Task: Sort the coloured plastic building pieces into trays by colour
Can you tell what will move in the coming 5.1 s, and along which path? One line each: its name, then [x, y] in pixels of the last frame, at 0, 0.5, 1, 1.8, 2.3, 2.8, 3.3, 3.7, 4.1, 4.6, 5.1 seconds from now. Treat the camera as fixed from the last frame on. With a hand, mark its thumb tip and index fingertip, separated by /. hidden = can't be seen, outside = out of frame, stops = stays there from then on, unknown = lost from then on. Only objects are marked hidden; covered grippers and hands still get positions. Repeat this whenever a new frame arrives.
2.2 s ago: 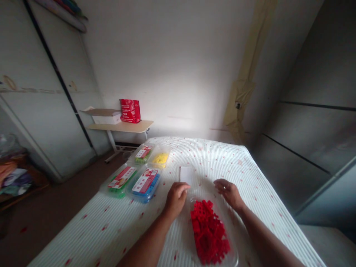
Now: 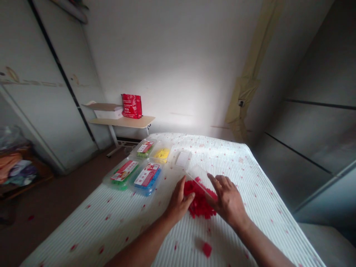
clear plastic tray: [204, 183] [239, 172] [239, 169] [244, 168] stops
clear plastic tray: [147, 181] [147, 181] [147, 181] [147, 181] [147, 181] [162, 195] [162, 195] [163, 193] [182, 187] [190, 186] [187, 190]
clear lid with label: [147, 175] [147, 175] [147, 175] [147, 175] [147, 175] [161, 189] [161, 189] [164, 185] [182, 180] [190, 179] [187, 181]
blue gear-shaped building pieces: [149, 185] [149, 185] [149, 185] [149, 185] [149, 185] [163, 199] [163, 201] [164, 200] [183, 192] [191, 191] [189, 195]
left hand: [191, 194]/[186, 177] [194, 197]/[192, 181] outside/[210, 229] [196, 217]/[203, 197] [151, 187]/[142, 172] [150, 209]/[153, 188] [152, 211]/[139, 181] [153, 201]/[145, 176] [180, 201]/[163, 174] [168, 186]/[171, 176] [176, 179]/[178, 169]
right hand: [208, 191]/[208, 175] [250, 172]/[248, 173] [243, 188]/[244, 183] [256, 185]/[264, 176] [263, 189]/[271, 184] [269, 194]/[271, 188] [197, 195]/[188, 185] [187, 197]/[178, 190] [207, 188]/[197, 181] [210, 176]/[207, 176] [205, 169]/[201, 171]

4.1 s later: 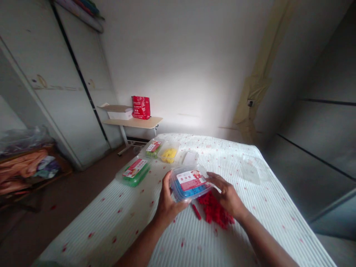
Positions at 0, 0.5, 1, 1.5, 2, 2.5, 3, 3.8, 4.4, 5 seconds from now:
clear plastic tray: [189, 186] [197, 185] [194, 189] [187, 189] [182, 189] [173, 189] [163, 198] [172, 191] [212, 175] [221, 170]
clear lid with label: [190, 179] [197, 178] [194, 180] [188, 180] [185, 174] [205, 153] [192, 155] [189, 158] stops
blue gear-shaped building pieces: [190, 191] [198, 190] [197, 193] [184, 194] [181, 191] [173, 190] [164, 200] [173, 194] [212, 175] [219, 175]
left hand: [188, 200]/[171, 173] [176, 184]/[178, 175] [183, 178]/[185, 169] [178, 179]/[177, 169] [178, 182]/[175, 170] [164, 185]/[164, 173] [153, 194]/[158, 181] [161, 189]/[163, 175] [201, 172]/[199, 160] [216, 206]/[203, 177]
right hand: [214, 189]/[204, 181] [217, 177]/[214, 176] [212, 169]/[208, 171] [193, 189]/[187, 180] [191, 187]/[192, 193] [220, 152]/[218, 147] [199, 143]/[197, 143] [198, 160]/[195, 161] [225, 179]/[220, 176] [224, 180]/[231, 170]

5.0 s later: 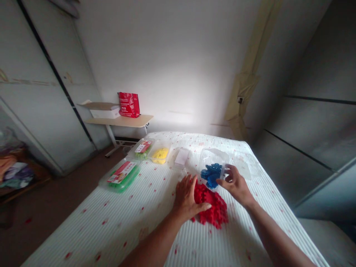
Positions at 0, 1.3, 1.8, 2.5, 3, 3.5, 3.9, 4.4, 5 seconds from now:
clear plastic tray: [214, 169] [210, 166] [215, 165] [218, 166] [218, 162] [215, 159] [219, 157] stops
blue gear-shaped building pieces: [212, 174] [207, 190] [205, 200] [205, 200] [205, 200] [205, 200] [205, 200] [205, 200] [198, 204]
left hand: [209, 206]/[196, 177] [207, 208]/[195, 176] [198, 192]/[199, 180] [195, 196]/[200, 191] [203, 198]/[204, 189] [201, 197]/[205, 190] [199, 196]/[200, 195] [201, 197]/[200, 196] [189, 184]/[189, 177]
right hand: [217, 179]/[224, 167] [218, 182]/[224, 168] [221, 182]/[227, 166] [223, 183]/[230, 165] [225, 179]/[232, 162] [226, 161]/[226, 156] [229, 155]/[228, 152] [231, 156]/[229, 156] [199, 185]/[199, 175]

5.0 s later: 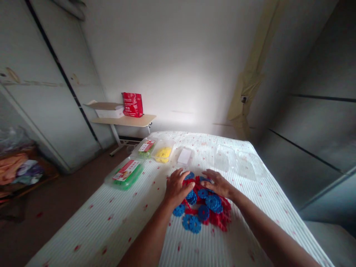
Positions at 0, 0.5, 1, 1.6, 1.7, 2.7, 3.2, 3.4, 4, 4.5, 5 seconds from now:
blue gear-shaped building pieces: [200, 202] [205, 209] [205, 210] [202, 217] stops
clear plastic tray: [126, 175] [126, 175] [126, 175] [126, 175] [127, 174] [182, 191] [192, 198] [193, 198] [193, 193] [194, 189] [193, 184]
clear lid with label: [126, 170] [126, 170] [126, 170] [126, 169] [126, 169] [182, 180] [193, 186] [193, 186] [195, 182] [218, 160] [214, 167]
green gear-shaped building pieces: [129, 179] [129, 179] [129, 179] [129, 178] [129, 177] [183, 197] [194, 203] [194, 203] [194, 194] [193, 189] [190, 183]
left hand: [191, 183]/[191, 176] [203, 197]/[201, 185] [197, 196]/[196, 180] [131, 181]/[116, 169] [130, 180]/[118, 171] [162, 192]/[170, 170] [180, 191]/[181, 168] [180, 194]/[179, 169] [183, 192]/[176, 168] [186, 197]/[173, 167] [191, 197]/[184, 165]
right hand: [202, 184]/[201, 174] [205, 194]/[201, 187] [217, 193]/[213, 191] [219, 188]/[215, 186] [220, 188]/[215, 187] [205, 192]/[199, 184] [216, 204]/[210, 205] [217, 205]/[211, 209] [219, 187]/[216, 192] [239, 176]/[231, 176] [231, 179]/[227, 181]

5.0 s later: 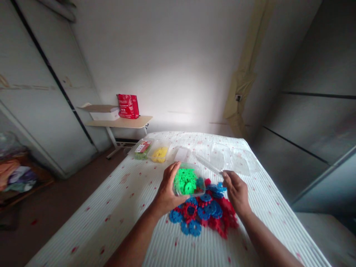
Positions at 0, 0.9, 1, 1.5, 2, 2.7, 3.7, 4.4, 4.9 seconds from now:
clear plastic tray: [187, 182] [193, 182] [191, 182] [187, 183] [185, 177] [183, 172] [183, 162] [196, 146] [199, 149]
clear lid with label: [208, 165] [210, 170] [210, 170] [210, 170] [210, 171] [212, 170] [236, 155] stops
green gear-shaped building pieces: [185, 181] [200, 184] [200, 185] [198, 188] stops
left hand: [187, 195]/[179, 164] [189, 191]/[203, 176] [187, 192]/[201, 176] [183, 190]/[199, 178] [181, 189]/[196, 178] [180, 185]/[188, 166] [189, 177]/[186, 164] [194, 155]/[193, 155] [197, 159]/[197, 158]
right hand: [224, 175]/[221, 177] [222, 175]/[219, 179] [222, 176]/[219, 180] [222, 175]/[219, 180] [222, 176]/[219, 179] [224, 176]/[221, 178] [255, 166]/[249, 169] stops

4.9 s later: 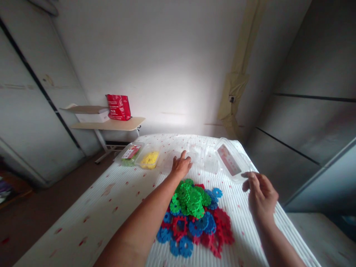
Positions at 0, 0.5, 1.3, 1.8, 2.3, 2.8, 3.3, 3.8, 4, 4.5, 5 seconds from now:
clear lid with label: [174, 159] [174, 158] [171, 166] [145, 198] [128, 207] hidden hidden hidden hidden hidden hidden
clear lid with label: [229, 159] [224, 161] [220, 163] [194, 172] [141, 201] [135, 208] [135, 207] [130, 209] [124, 212] stops
left hand: [190, 164]/[190, 163] [182, 169]/[180, 155] [178, 179]/[170, 166] [143, 223]/[142, 196] [112, 214]/[117, 198] [116, 217]/[121, 200] [117, 215]/[123, 200] [110, 216]/[118, 203] [105, 220]/[114, 205] [104, 219]/[113, 205] [100, 217]/[108, 204]
right hand: [251, 174]/[245, 177] [244, 175]/[238, 178] [241, 177]/[236, 179] [222, 177]/[218, 177] [150, 170]/[149, 172] [143, 177]/[144, 178] [153, 190]/[156, 180] [148, 190]/[147, 185] [144, 192]/[143, 187] [153, 160]/[155, 164] [159, 161]/[159, 163]

